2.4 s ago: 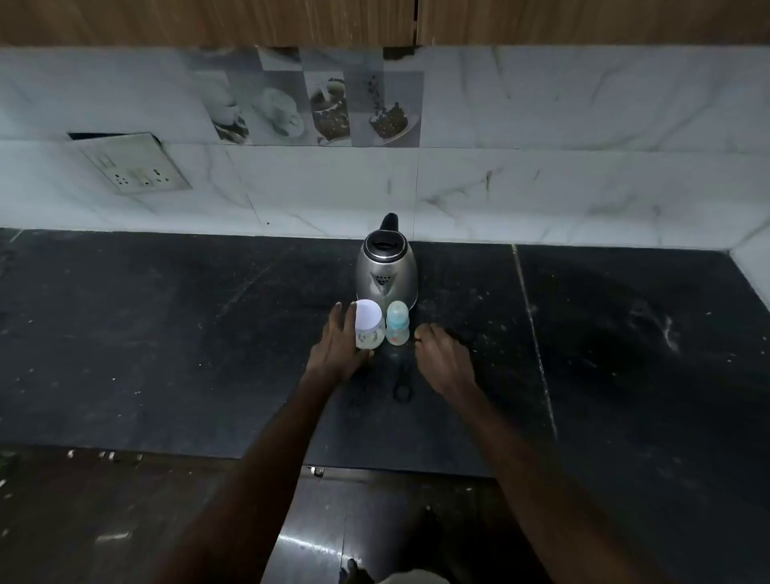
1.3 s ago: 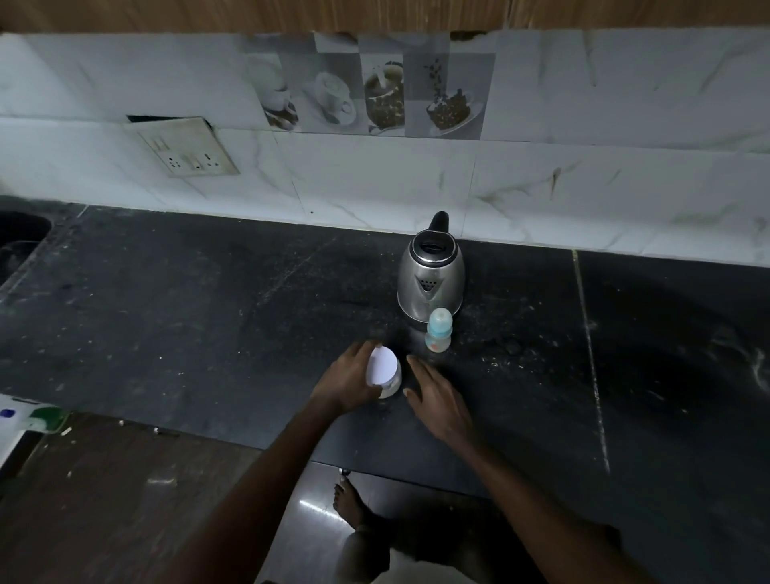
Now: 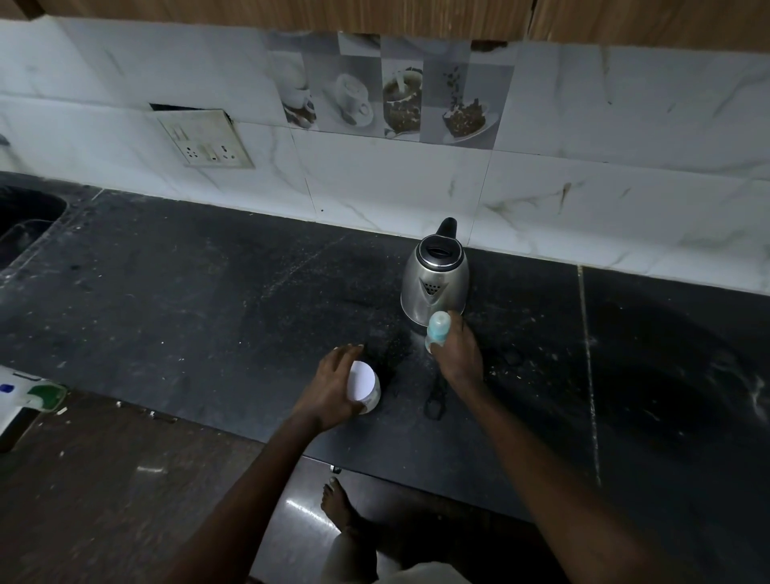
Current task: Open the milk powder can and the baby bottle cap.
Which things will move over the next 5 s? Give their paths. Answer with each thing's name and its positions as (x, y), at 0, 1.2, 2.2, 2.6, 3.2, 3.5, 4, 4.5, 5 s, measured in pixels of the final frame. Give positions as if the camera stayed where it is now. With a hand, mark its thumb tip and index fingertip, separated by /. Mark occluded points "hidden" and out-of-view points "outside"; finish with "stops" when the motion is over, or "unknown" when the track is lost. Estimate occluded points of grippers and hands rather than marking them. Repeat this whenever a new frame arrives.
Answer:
round lavender can lid: (360, 380) (360, 380) (365, 381) (369, 379) (372, 381) (351, 374) (325, 386) stops
clear baby bottle: (434, 341) (437, 411) (439, 410) (439, 410) (439, 410) (439, 410) (436, 404) stops
clear bottle cap: (439, 324) (443, 397) (445, 396) (445, 396) (445, 396) (445, 396) (445, 396) (437, 384) (436, 388)
blue bottle ring with nipple: (438, 331) (441, 403) (442, 402) (442, 402) (442, 402) (442, 402) (439, 396) stops
left hand: (365, 408)/(357, 345) (379, 409)/(350, 351) (377, 395)/(366, 353) (388, 387)/(363, 361) (374, 391)/(367, 362) (357, 350)/(338, 366) (340, 398)/(316, 395) (327, 428)/(313, 384) (439, 412)/(425, 377)
right hand: (431, 345)/(447, 317) (429, 418)/(460, 382) (348, 407)/(378, 359) (358, 396)/(379, 362) (352, 409)/(378, 362) (349, 415)/(378, 361) (408, 413)/(400, 370) (439, 400)/(442, 366) (431, 401)/(441, 375)

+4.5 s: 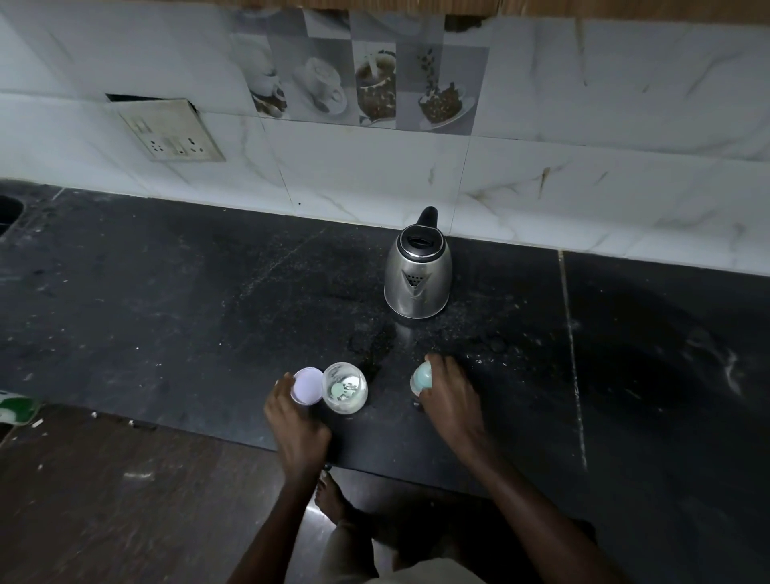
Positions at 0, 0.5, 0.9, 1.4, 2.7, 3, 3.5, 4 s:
clear bottle cap: (423, 376) (422, 380) (427, 386) (473, 388) (457, 398) stops
left hand: (314, 427)/(297, 383) (426, 404)/(411, 369) (435, 401)/(426, 382) (430, 412)/(429, 378) (432, 411)/(429, 378) (429, 407)/(428, 379) (427, 403)/(425, 380) (437, 408)/(419, 374)
right hand: (426, 392)/(428, 357) (418, 393)/(427, 367) (423, 404)/(429, 377) (461, 405)/(466, 372) (456, 428)/(477, 384) (432, 403)/(446, 366) (414, 397)/(432, 377) (422, 396)/(425, 369)

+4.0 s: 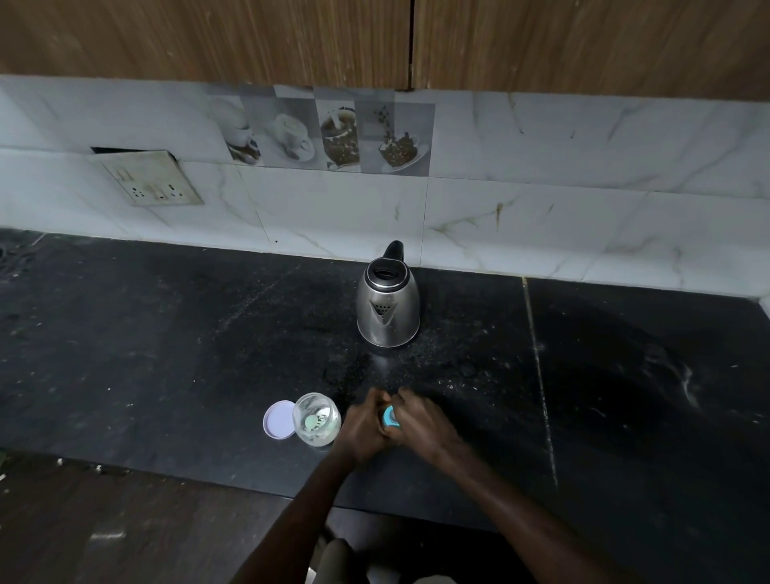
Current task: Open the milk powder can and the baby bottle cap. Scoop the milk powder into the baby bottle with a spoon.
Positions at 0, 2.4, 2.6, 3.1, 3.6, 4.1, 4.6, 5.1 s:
small milk powder can: (318, 419) (318, 419) (318, 419) (318, 419) (318, 419) (318, 419) (328, 409) (330, 396)
blue bottle ring with nipple: (391, 417) (382, 412) (381, 416) (423, 385) (461, 426) (458, 429) stops
left hand: (406, 434)/(388, 400) (396, 424)/(394, 410) (396, 420)/(394, 412) (405, 436)/(399, 408) (370, 451)/(368, 397) (333, 448)/(312, 387) (335, 440)/(311, 392) (334, 416)/(328, 380)
right hand: (392, 423)/(395, 396) (388, 411)/(379, 399) (387, 427)/(376, 394) (425, 401)/(410, 370) (463, 441)/(460, 416) (456, 440)/(470, 401) (430, 409)/(436, 388) (337, 404)/(335, 389)

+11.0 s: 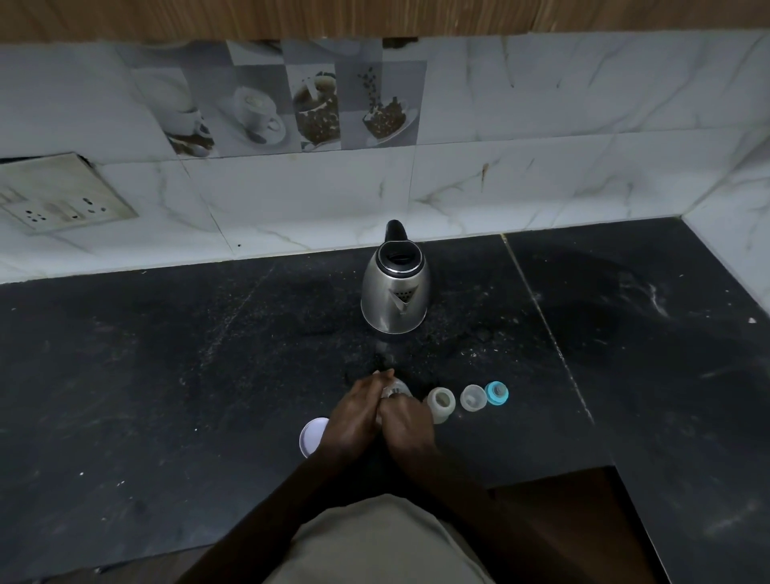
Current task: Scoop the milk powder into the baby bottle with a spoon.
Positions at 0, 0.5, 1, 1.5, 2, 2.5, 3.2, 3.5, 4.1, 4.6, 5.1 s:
small milk powder can: (387, 398) (386, 397) (384, 395) (383, 395) (369, 389) (366, 396) (375, 398) (375, 398) (367, 400) (361, 405) (368, 408)
small pale green scoop: hidden (389, 398) (392, 402) (396, 399) (442, 387) (451, 400) (449, 401) (452, 396) (370, 398) (370, 402) (369, 405)
right hand: (393, 400)/(390, 400) (410, 402)/(405, 403) (411, 407)/(406, 413) (417, 408)/(411, 406) (461, 407)/(457, 406) (474, 416)/(468, 414) (471, 426)/(469, 408) (476, 421)/(472, 405) (391, 401)/(385, 404) (361, 397)/(364, 394) (445, 346)/(437, 339)

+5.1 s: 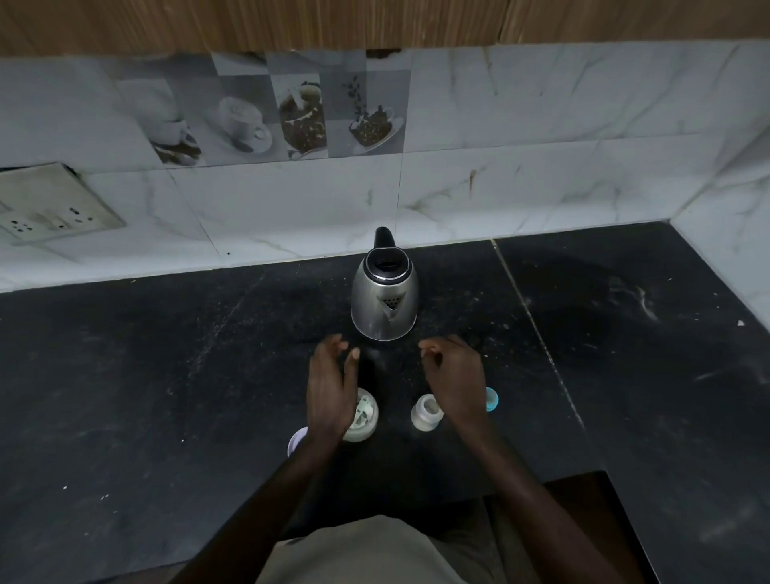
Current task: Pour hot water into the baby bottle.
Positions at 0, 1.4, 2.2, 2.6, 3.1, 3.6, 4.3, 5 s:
steel electric kettle: (385, 291) (392, 298) (397, 309) (397, 305) (400, 308) (406, 314) (415, 328) (422, 331)
left hand: (354, 351)/(342, 339) (393, 277)/(371, 272) (392, 285)/(374, 281) (393, 284)/(385, 285) (400, 285)/(393, 292) (408, 302)/(393, 296) (426, 339)/(397, 314) (438, 350)/(398, 315)
right hand: (432, 353)/(423, 346) (370, 245)/(382, 261) (375, 262)/(382, 269) (376, 260)/(381, 267) (378, 261)/(388, 267) (388, 269)/(392, 278) (403, 293)/(404, 289) (415, 305)/(411, 291)

